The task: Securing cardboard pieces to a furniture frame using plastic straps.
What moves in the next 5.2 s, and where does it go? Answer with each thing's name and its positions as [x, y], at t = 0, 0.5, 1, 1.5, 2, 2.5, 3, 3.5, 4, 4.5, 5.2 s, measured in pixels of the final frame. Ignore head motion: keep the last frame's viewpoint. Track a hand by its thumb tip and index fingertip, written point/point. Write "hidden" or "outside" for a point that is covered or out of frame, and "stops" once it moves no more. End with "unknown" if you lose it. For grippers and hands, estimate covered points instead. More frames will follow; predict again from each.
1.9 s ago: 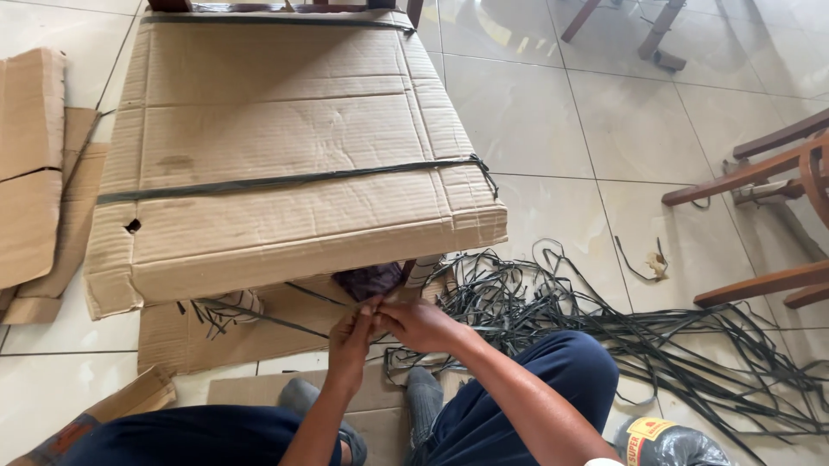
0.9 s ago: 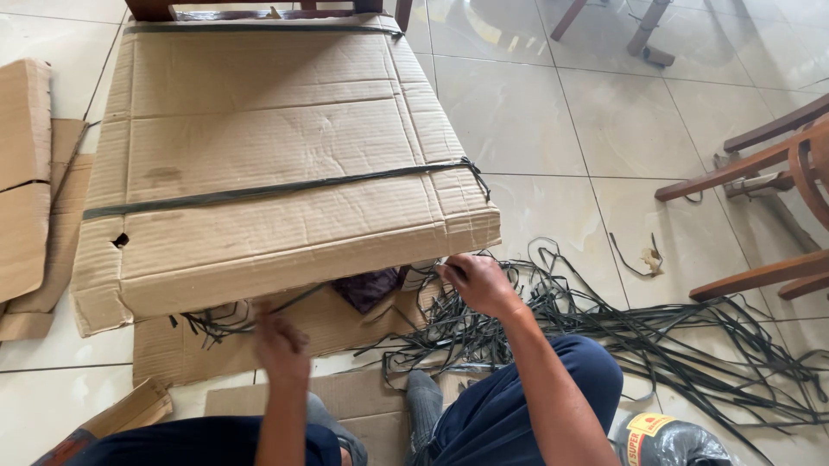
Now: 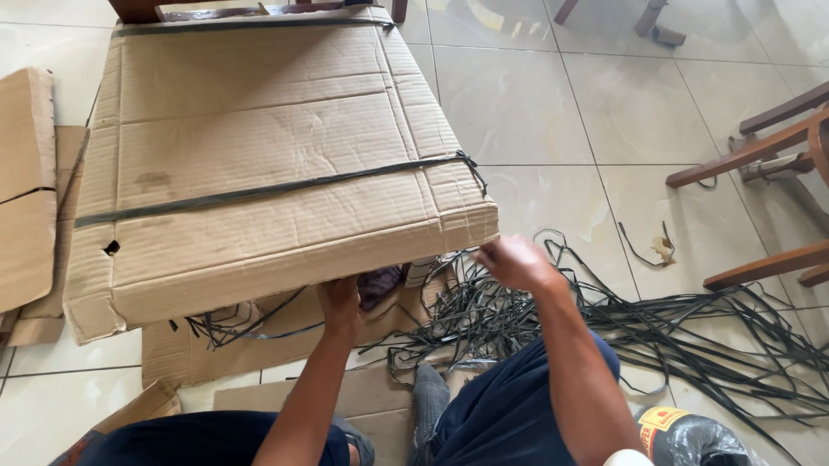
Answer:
dark plastic strap: [266, 318] [280, 323] [294, 328] [275, 359] [165, 423] [468, 151] [232, 167] [247, 159] [249, 164] stops
left hand: [356, 265]/[354, 259] [373, 240]/[368, 236] [332, 255]/[327, 243] [259, 315]/[258, 287] [171, 348]/[178, 323] [77, 111]/[93, 104] [456, 118]/[465, 103] [483, 99]/[493, 92] [483, 98]/[489, 87] [469, 102]/[493, 98] [466, 81]/[472, 73]
right hand: [473, 256]/[483, 259] [461, 202]/[447, 201] [458, 188]/[440, 189] [491, 161]/[487, 164] [488, 148]/[487, 150] [466, 152]/[474, 153] [466, 147]/[471, 147] [475, 129]/[474, 132] [482, 115]/[479, 121] [460, 152]/[456, 143] [458, 146]/[452, 138]

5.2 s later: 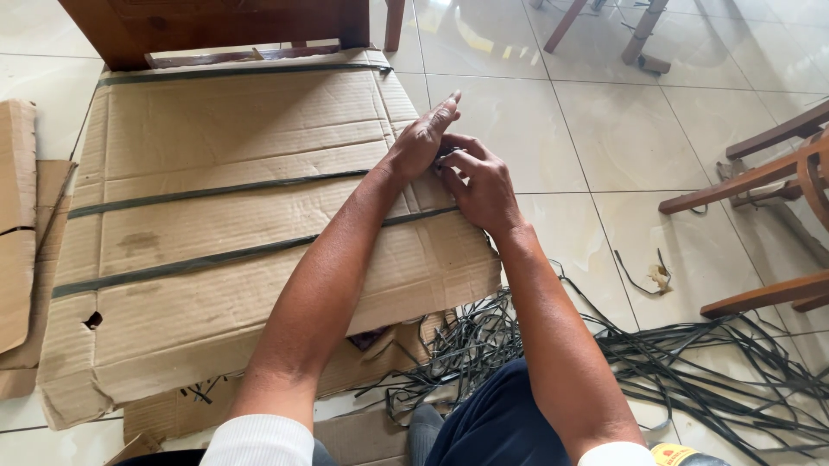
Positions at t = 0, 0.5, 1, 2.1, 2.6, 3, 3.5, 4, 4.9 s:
left hand: [450, 102]/[458, 93] [452, 140]/[454, 134] [446, 155]/[445, 155] [447, 152]/[442, 149] [453, 161]/[454, 152] [460, 162]/[461, 151] [452, 156]/[445, 151] [451, 149]/[445, 145] [447, 161]/[441, 156]
right hand: [443, 169]/[437, 161] [455, 157]/[455, 150] [451, 160]/[452, 155] [451, 159]/[443, 168] [462, 160]/[446, 154] [461, 160]/[456, 166] [455, 163]/[446, 163] [446, 167]/[438, 168] [448, 162]/[446, 171]

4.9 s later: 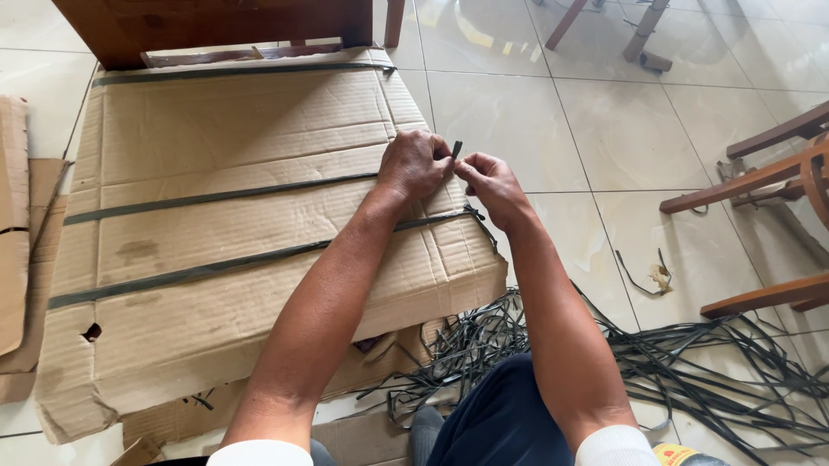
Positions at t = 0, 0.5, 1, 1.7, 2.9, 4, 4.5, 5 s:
left hand: [454, 161]/[448, 156] [452, 157]/[447, 155] [453, 153]/[447, 153] [448, 156]/[445, 134] [445, 157]/[446, 126] [439, 157]/[442, 128] [443, 156]/[442, 133] [447, 154]/[450, 154]

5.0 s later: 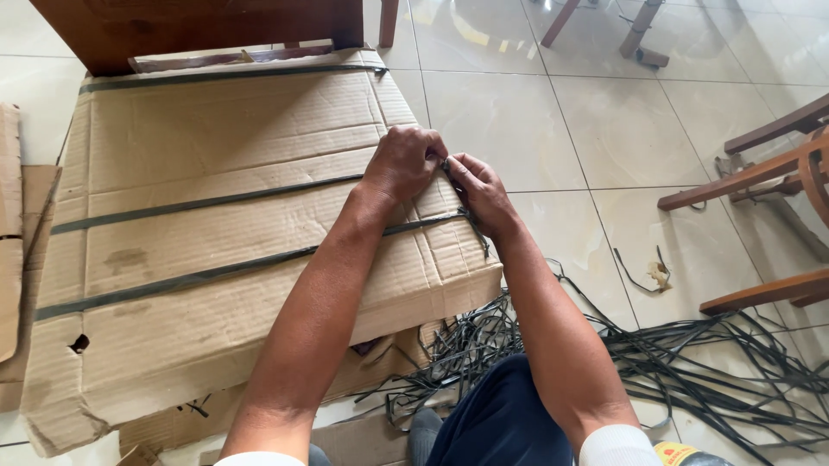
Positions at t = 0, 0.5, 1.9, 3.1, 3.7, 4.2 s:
dark plastic strap: [214, 202] [214, 201] [215, 195] [342, 126] stops
left hand: [442, 153]/[445, 152] [443, 164]/[437, 162] [434, 151]/[451, 146] [460, 373]/[468, 367] [431, 360]/[432, 355] [432, 364]/[433, 356]
right hand: [452, 161]/[439, 164] [454, 160]/[444, 162] [473, 214]/[472, 206] [588, 310]/[590, 301] [566, 328]/[553, 312] [552, 285]/[549, 282]

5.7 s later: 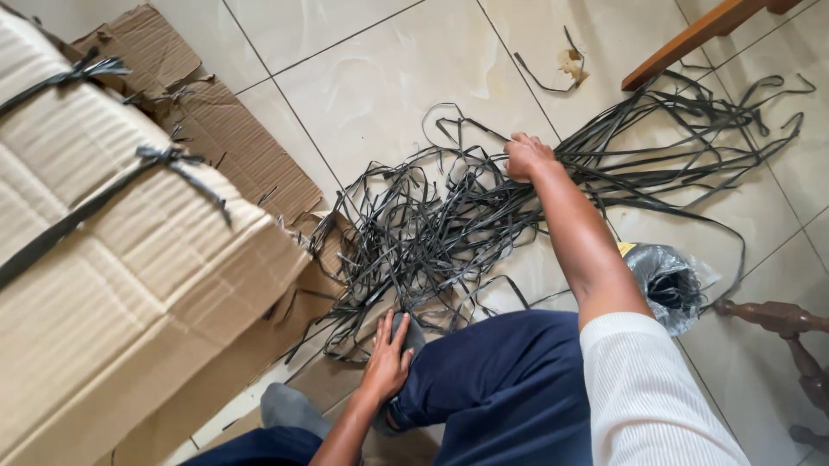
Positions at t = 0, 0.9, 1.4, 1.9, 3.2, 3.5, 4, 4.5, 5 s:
dark plastic strap: [482, 127] [421, 139] [359, 320] [308, 356] outside outside outside outside [119, 463]
left hand: [411, 352]/[405, 314] [406, 347]/[396, 310] [294, 295]/[315, 294] [217, 358]/[235, 346] outside outside outside outside [254, 387]/[264, 385]
right hand: [504, 166]/[505, 150] [449, 168]/[446, 164] [399, 339]/[389, 330] [371, 357]/[377, 351] [86, 375]/[135, 388] [17, 422]/[73, 417] [106, 364]/[121, 338] [205, 323]/[200, 284] [226, 324]/[227, 316]

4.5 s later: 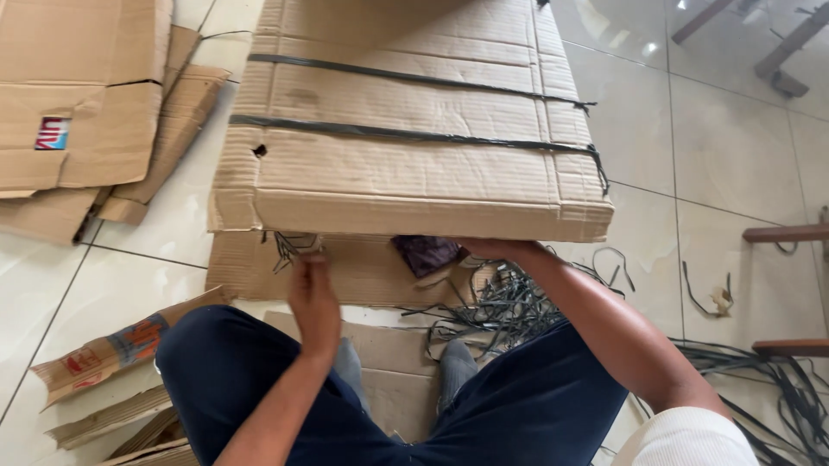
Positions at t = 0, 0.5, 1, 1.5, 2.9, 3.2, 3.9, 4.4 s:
dark plastic strap: [290, 249] [372, 268] [472, 239] [364, 250] hidden hidden [598, 114] [244, 48]
left hand: [317, 261]/[327, 259] [475, 284]/[477, 289] [399, 225]/[401, 230] [466, 237]/[463, 252] [426, 220]/[420, 209] [401, 233]/[394, 222] [186, 230]/[187, 224] [220, 17]/[216, 0]
right hand: [446, 235]/[444, 214] [486, 239]/[476, 237] [504, 251]/[499, 260] [488, 252]/[486, 255] [555, 177]/[536, 173] [568, 181]/[592, 163] [619, 89]/[633, 77] [577, 57]/[586, 54]

